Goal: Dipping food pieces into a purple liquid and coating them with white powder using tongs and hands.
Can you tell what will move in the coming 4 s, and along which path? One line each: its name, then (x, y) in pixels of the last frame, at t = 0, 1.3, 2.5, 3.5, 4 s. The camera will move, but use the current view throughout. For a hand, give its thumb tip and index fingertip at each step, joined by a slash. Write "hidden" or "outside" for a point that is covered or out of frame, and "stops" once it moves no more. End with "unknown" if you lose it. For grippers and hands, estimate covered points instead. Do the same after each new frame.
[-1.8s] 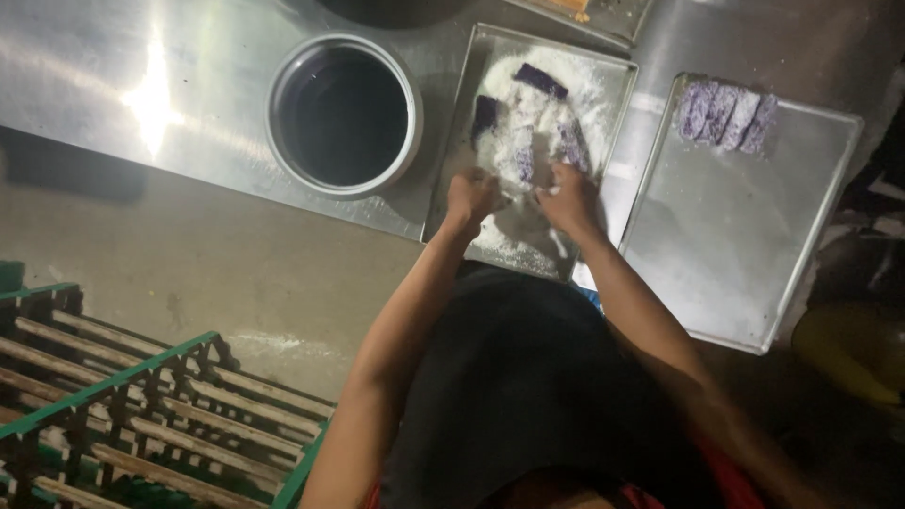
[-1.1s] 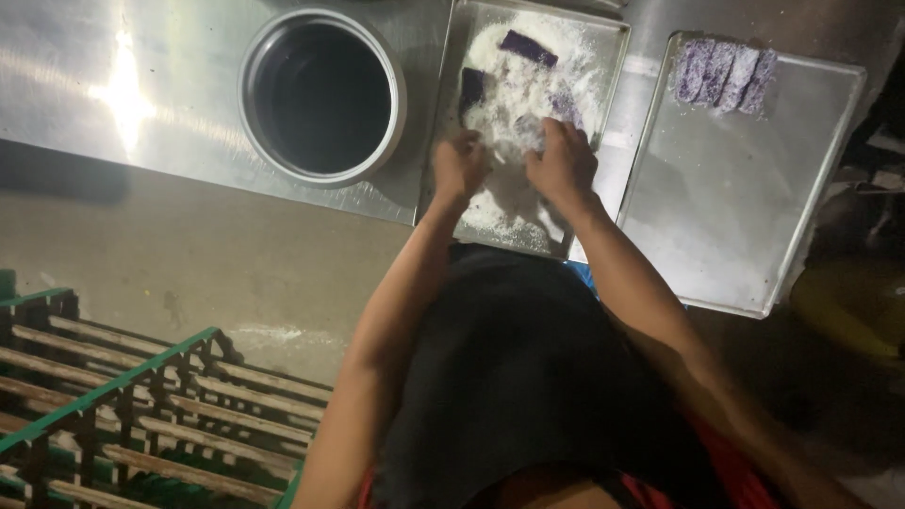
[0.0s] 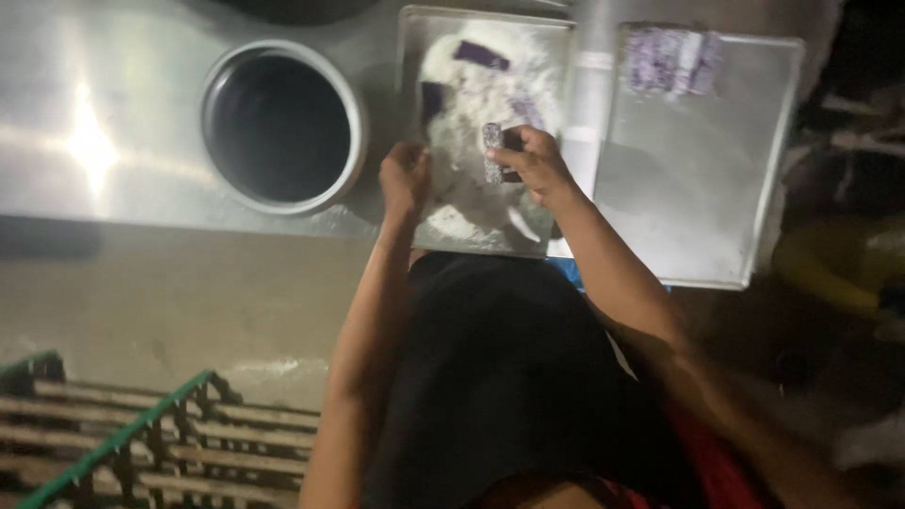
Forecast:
purple cake bar: (492, 153) (690, 60) stops
purple cake bar: (527, 112) (504, 124) (471, 133) (731, 53) (713, 62)
left hand: (425, 153)/(420, 146) (409, 158)/(400, 151) (418, 168)/(412, 159) (433, 162)/(429, 160) (435, 164)/(431, 161)
right hand: (492, 153)/(496, 141) (496, 153)/(502, 125) (480, 146)/(488, 113) (707, 76)/(726, 67) (697, 72)/(717, 59)

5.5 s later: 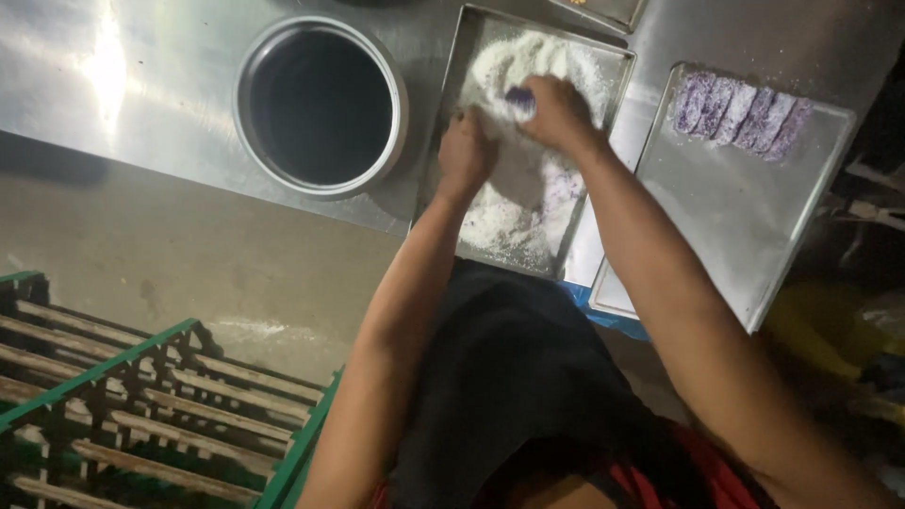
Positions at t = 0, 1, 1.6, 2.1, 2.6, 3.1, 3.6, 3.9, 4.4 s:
purple cake bar: (519, 99) (541, 128) (540, 133) (539, 135) (543, 140) (622, 138) (821, 135) (873, 138) (873, 138)
purple cake bar: (458, 116) hidden (488, 139) (468, 140) (490, 135) (513, 129) (538, 123) (696, 128) (840, 164)
left hand: (496, 140)/(478, 114) (495, 143)/(474, 122) (480, 152)/(481, 141) (488, 157)/(477, 134) (496, 153)/(471, 123) (499, 149)/(483, 137) (533, 132)/(525, 117) (692, 144)/(685, 125) (854, 179)/(834, 136)
right hand: (520, 124)/(525, 85) (534, 146)/(553, 116) (549, 149)/(557, 116) (543, 154)/(551, 121) (540, 158)/(555, 131) (630, 146)/(649, 120) (822, 142)/(838, 135) (815, 156)/(831, 140) (836, 185)/(846, 172)

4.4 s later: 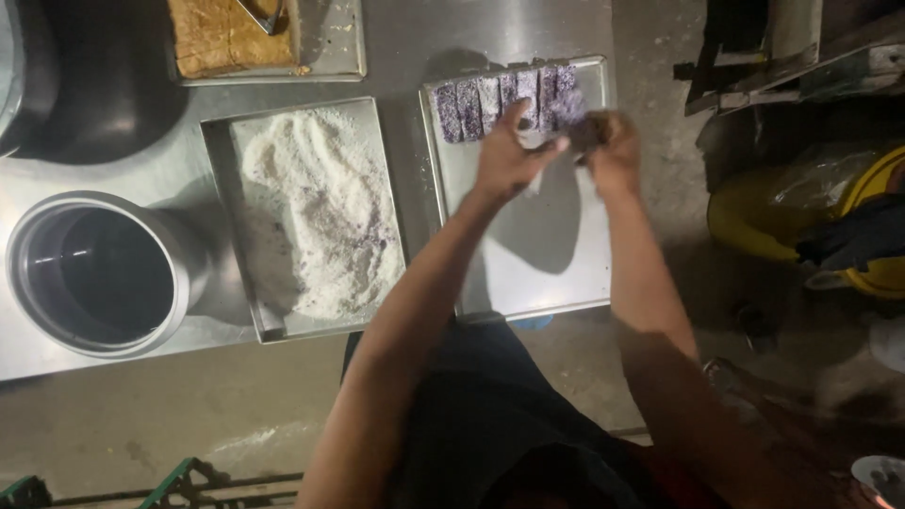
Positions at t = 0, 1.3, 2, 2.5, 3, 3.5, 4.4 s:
purple cake bar: (570, 117) (602, 90) (576, 102) stops
metal tray of white powder: (305, 218) (305, 218) (305, 218) (305, 218) (359, 201) (352, 230) (96, 104)
left hand: (561, 141)/(532, 105) (466, 148)/(466, 79) (359, 164)/(309, 136) (330, 201)/(348, 201) (318, 312)/(309, 312) (285, 344)/(304, 346) (28, 293)/(102, 285)
right hand: (581, 135)/(584, 118) (589, 100)/(609, 55) (381, 200)/(379, 179) (395, 226)/(399, 195) (419, 284)/(438, 285) (435, 317)/(444, 313) (195, 80)/(219, 55)

